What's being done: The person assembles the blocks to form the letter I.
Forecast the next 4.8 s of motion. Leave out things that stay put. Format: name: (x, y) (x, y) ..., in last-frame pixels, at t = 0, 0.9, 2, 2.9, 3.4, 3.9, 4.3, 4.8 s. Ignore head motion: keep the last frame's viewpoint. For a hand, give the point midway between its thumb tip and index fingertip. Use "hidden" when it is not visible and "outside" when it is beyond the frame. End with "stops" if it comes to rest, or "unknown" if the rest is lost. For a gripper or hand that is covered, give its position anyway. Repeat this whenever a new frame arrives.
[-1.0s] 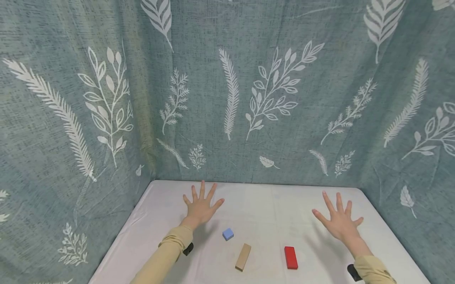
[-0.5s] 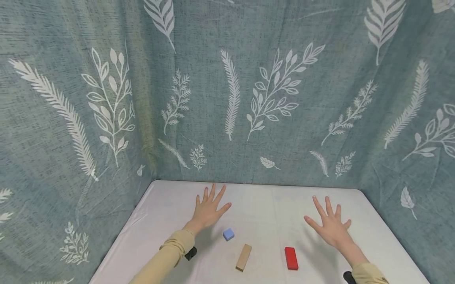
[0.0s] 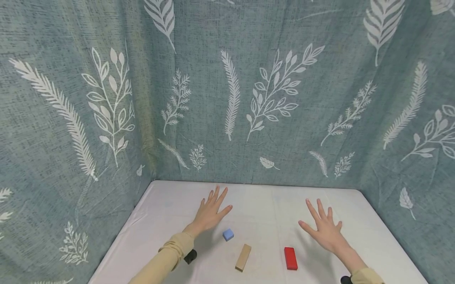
right hand: (292, 208) (285, 218) (279, 229) (279, 248) (278, 251) (279, 253) stops

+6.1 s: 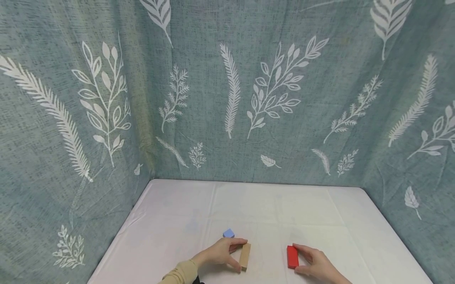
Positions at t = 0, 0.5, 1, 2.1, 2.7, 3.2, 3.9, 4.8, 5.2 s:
red rectangular block: (292, 257) (292, 254) (292, 248) (284, 252) (280, 258) (277, 261) (273, 273) (271, 276) (272, 276)
natural wood rectangular block: (245, 256) (250, 249) (250, 239) hidden (248, 233) (248, 233) hidden (248, 234) (248, 234)
left hand: (236, 251) (241, 243) (240, 234) unknown
right hand: (281, 253) (281, 251) (281, 244) (273, 248) (269, 254) (266, 257) (263, 267) (260, 271) (260, 272)

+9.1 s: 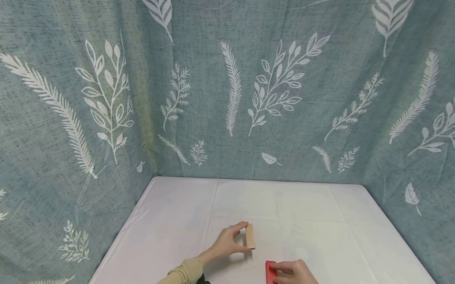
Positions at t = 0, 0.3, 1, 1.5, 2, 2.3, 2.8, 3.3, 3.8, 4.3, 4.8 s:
natural wood rectangular block: (250, 236) (251, 236) (254, 235) (258, 232) (265, 229) (269, 230) (270, 236) (271, 242) (270, 244) stops
left hand: (241, 233) (241, 233) (244, 231) (249, 228) (255, 225) (259, 226) (261, 232) (261, 238) (260, 240) stops

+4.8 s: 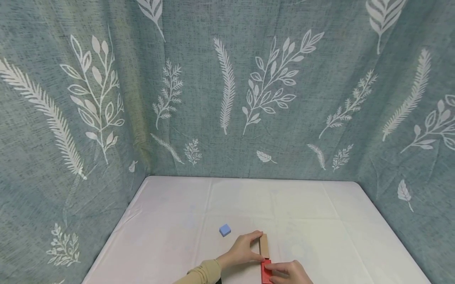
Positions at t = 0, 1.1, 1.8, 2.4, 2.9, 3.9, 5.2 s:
left hand: (255, 242) (255, 244) (255, 244) (254, 244) (254, 244) (254, 243) (224, 209)
right hand: (256, 268) (257, 268) (256, 268) (255, 259) stops

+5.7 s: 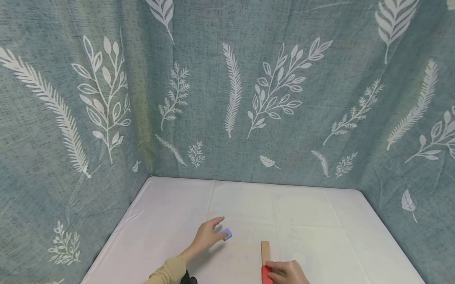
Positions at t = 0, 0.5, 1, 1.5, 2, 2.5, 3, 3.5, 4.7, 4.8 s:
small blue block: (227, 234) (227, 234) (227, 234) (226, 234) (226, 234) (225, 235) (226, 226) (228, 218) (244, 207) (247, 207)
left hand: (218, 223) (217, 230) (218, 231) (218, 233) (217, 233) (216, 234) (217, 224) (218, 216) (234, 205) (236, 204)

